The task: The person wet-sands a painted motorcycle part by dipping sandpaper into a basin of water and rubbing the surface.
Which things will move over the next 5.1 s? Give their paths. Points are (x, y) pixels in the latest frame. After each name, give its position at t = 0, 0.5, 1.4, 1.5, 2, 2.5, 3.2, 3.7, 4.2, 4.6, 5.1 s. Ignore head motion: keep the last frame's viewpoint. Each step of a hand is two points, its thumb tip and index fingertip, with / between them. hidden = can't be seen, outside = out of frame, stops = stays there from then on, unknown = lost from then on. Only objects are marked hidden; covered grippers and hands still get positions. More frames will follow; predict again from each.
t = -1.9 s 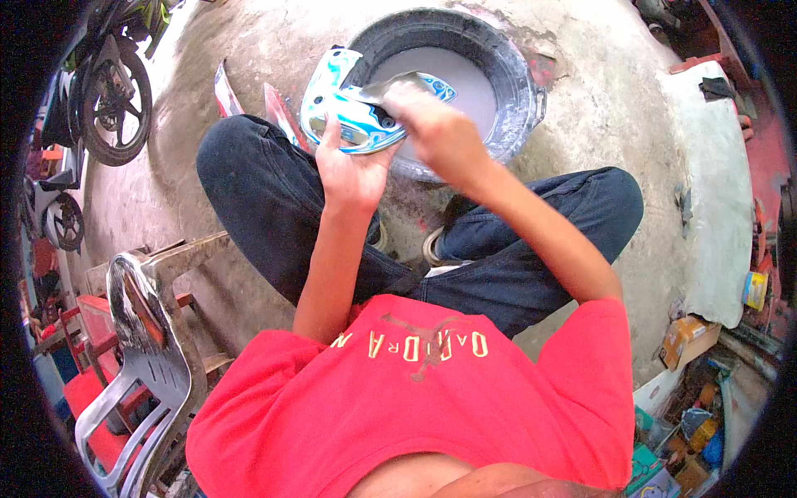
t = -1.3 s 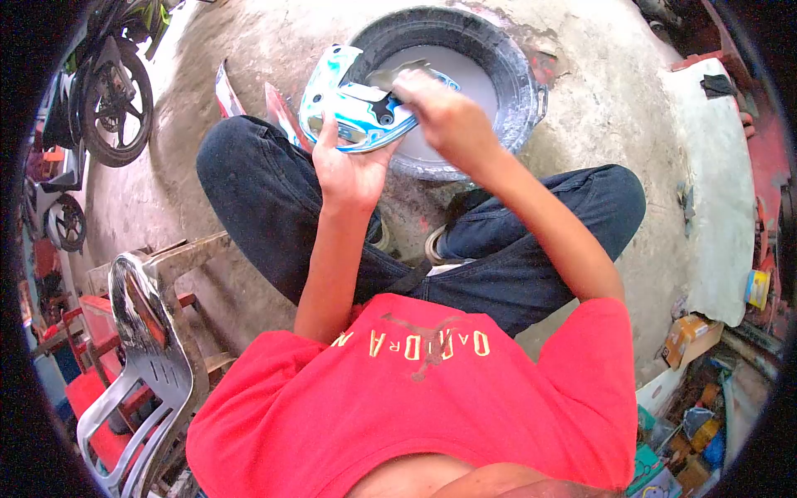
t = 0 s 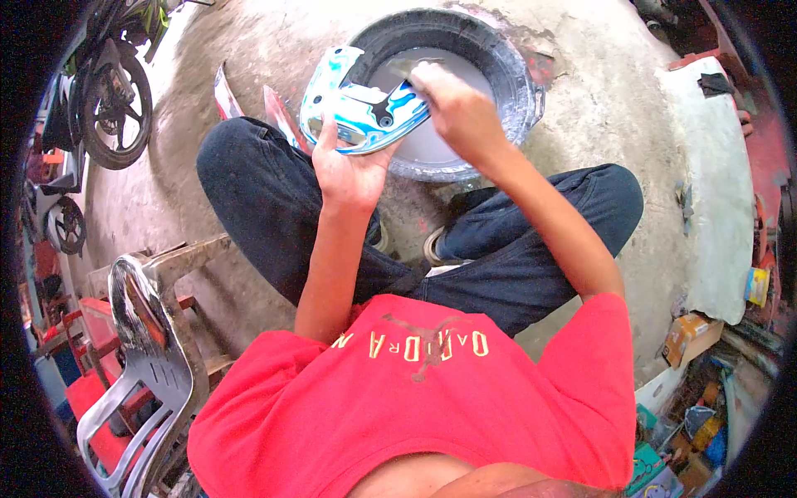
blue and white swirl-painted motorcycle part: (356, 116) (350, 114) (342, 113) (357, 116) (354, 113) (352, 113) (353, 112) (355, 113) (358, 111) (371, 107) (369, 106)
dark piece of sandpaper: (422, 70) (382, 102) (364, 120) (412, 74) (417, 73) (399, 85) (434, 62) (426, 67) (398, 90) (399, 89) (395, 97)
left hand: (323, 106)/(351, 84) (321, 112)/(350, 89) (318, 113)/(348, 88) (323, 109)/(348, 85) (314, 109)/(349, 83) (314, 109)/(341, 82) (314, 108)/(345, 82) (316, 107)/(346, 81) (327, 107)/(353, 87) (346, 105)/(366, 90) (356, 108)/(380, 90)
right hand: (428, 98)/(416, 74) (401, 133)/(382, 108) (391, 143)/(368, 120) (416, 104)/(401, 82) (432, 98)/(416, 72) (419, 117)/(398, 94) (440, 87)/(424, 64) (440, 92)/(425, 66) (415, 119)/(396, 92) (422, 118)/(403, 91) (422, 124)/(398, 100)

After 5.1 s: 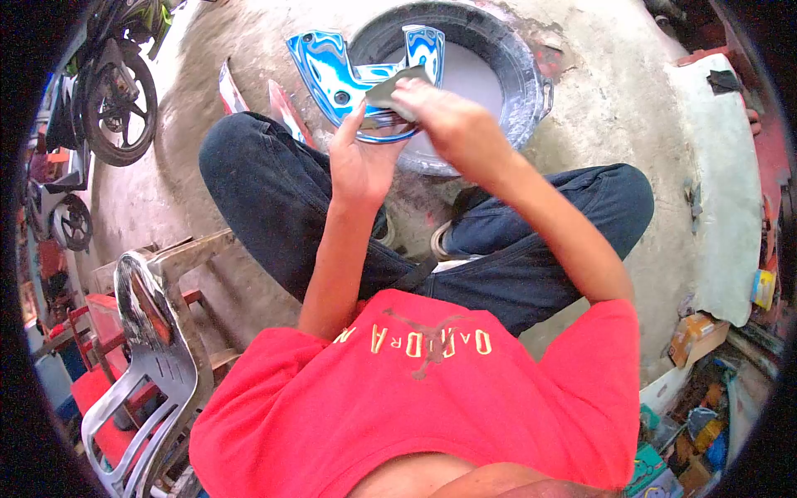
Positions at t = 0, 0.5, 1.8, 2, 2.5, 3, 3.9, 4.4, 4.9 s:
blue and white swirl-painted motorcycle part: (372, 100) (384, 104) (355, 97) (373, 98) (384, 110) (380, 107) (388, 110) (402, 110) (402, 106)
dark piece of sandpaper: (398, 90) (457, 65) (455, 71) (436, 47) (402, 89) (401, 106) (408, 103) (468, 61) (463, 69)
left hand: (359, 102)/(383, 83) (358, 105)/(373, 89) (334, 102)/(342, 88) (358, 101)/(361, 88) (358, 94)/(367, 74) (346, 94)/(372, 78) (344, 98)/(370, 89) (350, 92)/(372, 80) (383, 103)/(378, 75)
right hand: (427, 117)/(401, 93) (472, 62)/(479, 68) (443, 67)/(462, 72) (433, 51)/(444, 44) (407, 113)/(392, 86) (428, 116)/(396, 96) (428, 128)/(400, 108) (465, 69)/(457, 62) (444, 72)/(446, 74)

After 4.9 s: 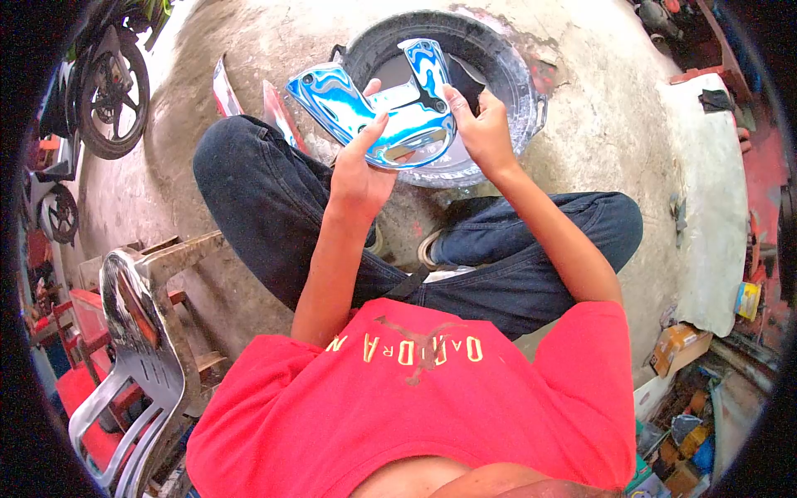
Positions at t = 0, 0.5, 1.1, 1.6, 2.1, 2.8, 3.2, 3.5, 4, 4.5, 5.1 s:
blue and white swirl-painted motorcycle part: (402, 120) (387, 103) (370, 102) (379, 103) (379, 106) (377, 108) (372, 108) (370, 108) (377, 106) (369, 107) (370, 107)
dark piece of sandpaper: (464, 86) (456, 94) (474, 88) (421, 84) (435, 71) (434, 76) (418, 95) (418, 96) (436, 71) (410, 98) (416, 98)
left hand: (385, 117)/(380, 86) (375, 116)/(375, 95) (353, 109)/(354, 90) (353, 104)/(376, 93) (350, 110)/(371, 96) stops
right hand: (446, 88)/(447, 89) (445, 88)/(437, 83) (489, 64)/(475, 65) (424, 113)/(416, 89) (454, 90)/(432, 70) (453, 98)/(432, 77) (426, 130)/(404, 108) (431, 125)/(405, 106) (458, 91)/(438, 71) (420, 131)/(395, 109) (422, 135)/(403, 109)

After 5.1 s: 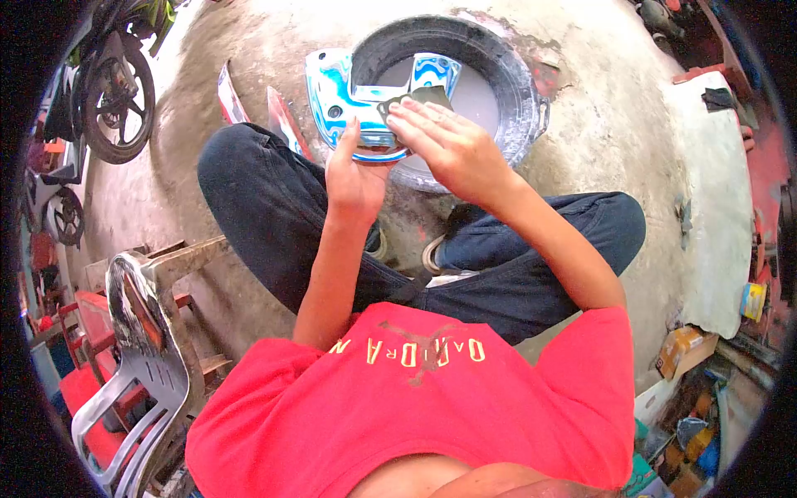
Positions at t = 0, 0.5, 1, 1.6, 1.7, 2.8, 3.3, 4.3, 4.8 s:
dark piece of sandpaper: (416, 103) (439, 73) (424, 94) (417, 104) (434, 78) (424, 105) (444, 77) (437, 86) (433, 85)
right hand: (422, 140)/(403, 115) (453, 101)/(432, 80) (429, 125)/(411, 100) (431, 129)/(410, 107) (447, 103)/(431, 80) (430, 139)/(402, 123) (461, 97)/(439, 77) (452, 113)/(431, 93) (447, 113)/(428, 88)

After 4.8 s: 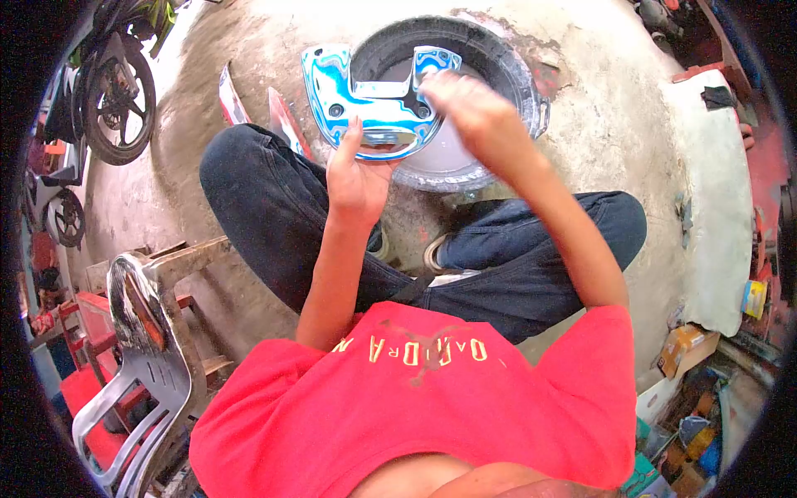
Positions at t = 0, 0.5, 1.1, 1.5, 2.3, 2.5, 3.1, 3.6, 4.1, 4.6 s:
dark piece of sandpaper: (435, 85) (434, 90) (449, 66) (425, 100) (436, 74) (426, 99) (449, 71) (403, 121) (448, 72) (411, 115)
right hand: (449, 112)/(430, 88) (440, 119)/(416, 96) (457, 99)/(438, 76) (430, 135)/(413, 110) (438, 112)/(424, 87) (424, 140)/(405, 113) (451, 103)/(431, 81) (412, 166)/(381, 151) (448, 96)/(431, 81) (417, 153)/(395, 134)

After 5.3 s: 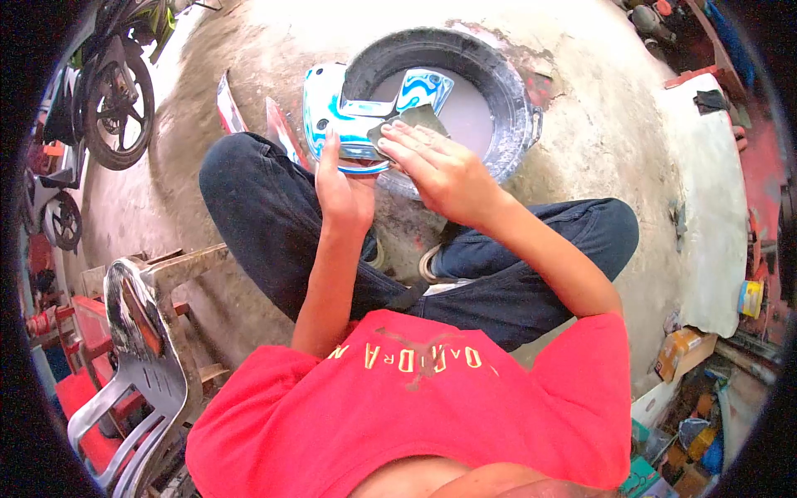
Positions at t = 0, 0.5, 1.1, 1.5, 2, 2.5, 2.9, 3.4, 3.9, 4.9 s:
dark piece of sandpaper: (408, 126) (427, 95) (431, 94) (424, 106) (405, 116) (412, 123) (404, 128) (433, 102) (417, 105) (470, 88)
right hand: (415, 155)/(393, 133) (444, 122)/(423, 101) (437, 126)/(423, 102) (437, 131)/(420, 109) (426, 144)/(412, 118) (425, 149)/(404, 130) (409, 166)/(389, 143) (441, 126)/(428, 104) (433, 131)/(417, 110) (481, 71)/(466, 64)

